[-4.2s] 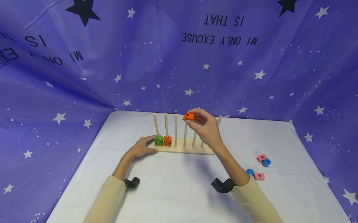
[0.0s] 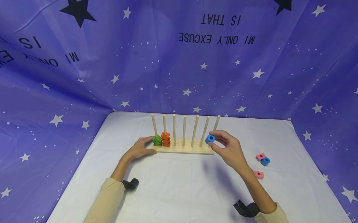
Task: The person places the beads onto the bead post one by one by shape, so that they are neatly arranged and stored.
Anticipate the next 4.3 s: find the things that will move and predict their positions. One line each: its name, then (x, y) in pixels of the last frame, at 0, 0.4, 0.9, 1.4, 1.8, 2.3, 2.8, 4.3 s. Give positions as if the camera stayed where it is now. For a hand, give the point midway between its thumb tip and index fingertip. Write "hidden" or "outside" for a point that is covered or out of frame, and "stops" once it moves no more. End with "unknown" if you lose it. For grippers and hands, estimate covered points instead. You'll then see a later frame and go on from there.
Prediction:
round blue bead: (210, 139) (186, 123) (173, 111) (174, 119) (174, 138) (175, 144) stops
round blue bead: (249, 172) (249, 172) (249, 172) (249, 172) (249, 172) (249, 172) (249, 172) (239, 170)
right hand: (209, 140) (184, 123) (171, 112) (172, 120) (173, 138) (176, 143) (210, 152) (238, 170)

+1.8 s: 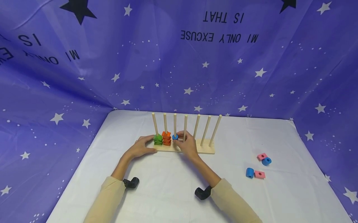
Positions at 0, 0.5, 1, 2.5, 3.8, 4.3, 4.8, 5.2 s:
round blue bead: (250, 173) (250, 173) (250, 173) (240, 170) (176, 111) (175, 116) (175, 131) (175, 138)
right hand: (173, 138) (177, 142) (211, 152) (239, 170) (174, 112) (173, 116) (173, 131) (173, 139)

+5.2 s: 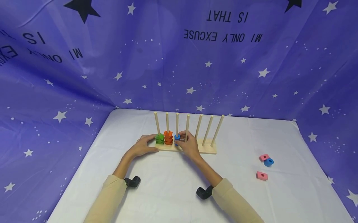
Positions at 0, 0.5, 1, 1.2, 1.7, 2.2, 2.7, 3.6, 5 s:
round blue bead: (269, 162) (269, 162) (269, 162) (269, 162) (270, 161) (270, 157) (245, 140) (208, 130) (177, 116)
right hand: (175, 139) (191, 145) (251, 156) (269, 158) (271, 162) (271, 158) (246, 141) (208, 131) (176, 116)

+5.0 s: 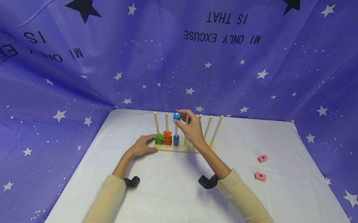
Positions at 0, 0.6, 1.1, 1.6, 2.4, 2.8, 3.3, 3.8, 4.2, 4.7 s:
round blue bead: (177, 116) (176, 133) stops
rectangular pink bead: (261, 177) (261, 177) (261, 177) (261, 176) (261, 176) (254, 165) (232, 142) (205, 122) (188, 114) (187, 114)
right hand: (175, 116) (175, 134) (194, 146) (248, 165) (260, 177) (253, 165) (231, 143) (204, 124) (187, 115) (186, 114)

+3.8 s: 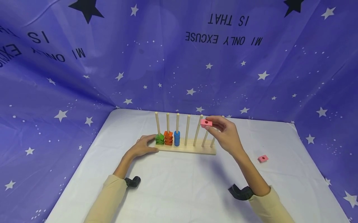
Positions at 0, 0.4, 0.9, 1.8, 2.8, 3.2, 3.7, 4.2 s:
rectangular pink bead: (206, 123) (190, 114) (189, 114) (188, 114) (186, 142) stops
right hand: (206, 124) (188, 115) (187, 114) (188, 115) (184, 142) (196, 146) (255, 149) (260, 159)

